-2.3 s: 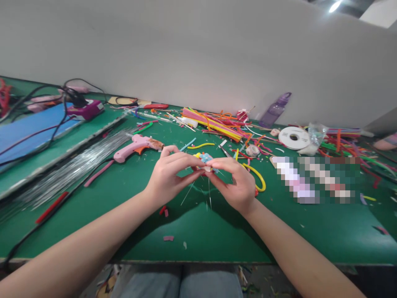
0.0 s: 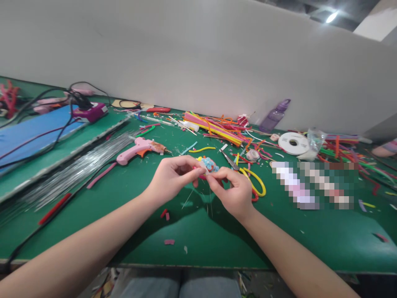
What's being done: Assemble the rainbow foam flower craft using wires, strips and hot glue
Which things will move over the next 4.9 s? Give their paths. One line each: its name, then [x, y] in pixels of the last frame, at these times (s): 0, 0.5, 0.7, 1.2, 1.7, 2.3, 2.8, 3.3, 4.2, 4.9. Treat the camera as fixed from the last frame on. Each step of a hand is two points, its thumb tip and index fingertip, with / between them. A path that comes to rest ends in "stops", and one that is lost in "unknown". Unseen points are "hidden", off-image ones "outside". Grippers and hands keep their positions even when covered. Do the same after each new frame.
short white ribbon strip: [205, 170] [205, 170] [201, 162] [201, 164] [193, 155] [213, 181] [214, 189] stops
left hand: [207, 171]/[204, 173] [208, 174]/[206, 175] [208, 168]/[203, 171] [207, 170]/[204, 170] [199, 161]/[195, 163] [210, 183]/[211, 187] [209, 184]/[210, 184] [202, 172]/[196, 181] [205, 181]/[197, 184] [194, 165]/[194, 153]
right hand: [209, 178]/[209, 184] [209, 179]/[210, 185] [217, 173]/[218, 161] [261, 152]/[262, 143] [241, 179]/[245, 176] [222, 186]/[220, 184] [214, 193]/[215, 199] [213, 192]/[217, 201] [212, 189]/[214, 197] [213, 193]/[217, 200]

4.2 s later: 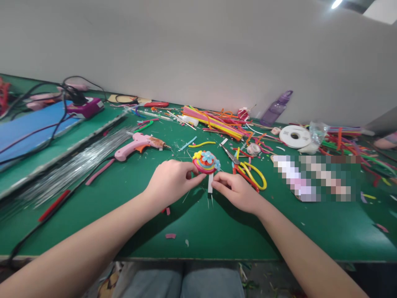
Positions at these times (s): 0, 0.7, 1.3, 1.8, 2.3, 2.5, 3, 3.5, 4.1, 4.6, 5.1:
rainbow dome craft with flowers and wire spokes: [205, 162] [205, 162] [208, 162] [210, 161] [211, 134] [202, 155] [196, 179] [204, 185] [209, 189] [207, 192] [202, 163]
short white ribbon strip: [210, 183] [212, 185] [223, 178] [258, 160] [286, 149] [282, 149] [267, 150] [263, 150] [251, 148] [243, 149] [248, 144]
left hand: [205, 175]/[197, 179] [193, 159]/[193, 147] [196, 168]/[211, 155] [207, 165]/[217, 157] [207, 134]/[209, 115] [201, 155]/[204, 148] [197, 175]/[197, 174] [199, 177]/[201, 175] [206, 183]/[201, 178] [210, 186]/[206, 185] [202, 166]/[200, 157]
right hand: [212, 184]/[214, 192] [214, 187]/[217, 194] [223, 178]/[229, 188] [259, 160]/[258, 170] [285, 150]/[285, 162] [281, 149]/[281, 160] [268, 151]/[268, 161] [264, 149]/[263, 161] [251, 149]/[249, 151] [245, 153]/[242, 151] [249, 150]/[249, 148]

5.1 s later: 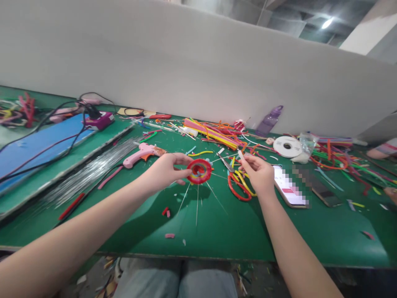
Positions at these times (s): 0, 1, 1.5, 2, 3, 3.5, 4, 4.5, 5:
rainbow dome craft with flowers and wire spokes: [199, 171] [207, 178] [198, 184] stops
short white ribbon strip: [241, 155] [241, 156] [239, 157] [237, 159] [185, 152] [183, 151] [181, 156] [184, 150] [186, 150]
left hand: [198, 174]/[197, 166] [195, 184]/[206, 183] [188, 189]/[197, 183] [172, 193]/[187, 194] [153, 148]/[139, 148] [153, 158]/[136, 159] [151, 158]/[136, 163] [150, 157]/[137, 161] [153, 157]/[141, 159]
right hand: [241, 160]/[242, 158] [242, 160]/[241, 160] [240, 162]/[240, 160] [237, 163]/[237, 162] [190, 153]/[190, 147] [188, 151]/[188, 148] [186, 158]/[185, 155] [190, 152]/[189, 149] [191, 152]/[190, 149]

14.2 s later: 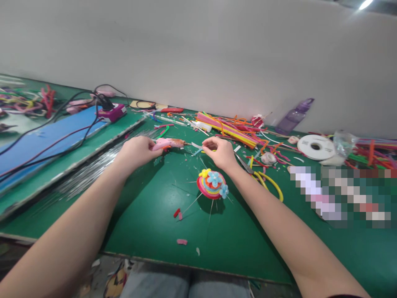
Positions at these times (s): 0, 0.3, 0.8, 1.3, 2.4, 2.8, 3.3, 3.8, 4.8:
short white ribbon strip: [197, 146] [197, 147] [196, 147] [197, 147] [244, 166] [244, 171] [244, 173] [247, 195] [224, 217]
left hand: [164, 151]/[156, 154] [165, 151]/[155, 154] [165, 151]/[156, 154] [166, 151]/[155, 154] [168, 133]/[161, 136] [200, 184]/[207, 178] [203, 193]/[223, 187] [199, 192]/[219, 185] [191, 187]/[207, 188]
right hand: [204, 148]/[202, 146] [204, 149]/[202, 147] [202, 151]/[201, 148] [203, 149]/[202, 146] [253, 173]/[253, 169] [253, 177]/[252, 173] [252, 179]/[251, 175] [255, 201]/[255, 198] [228, 230]/[231, 226]

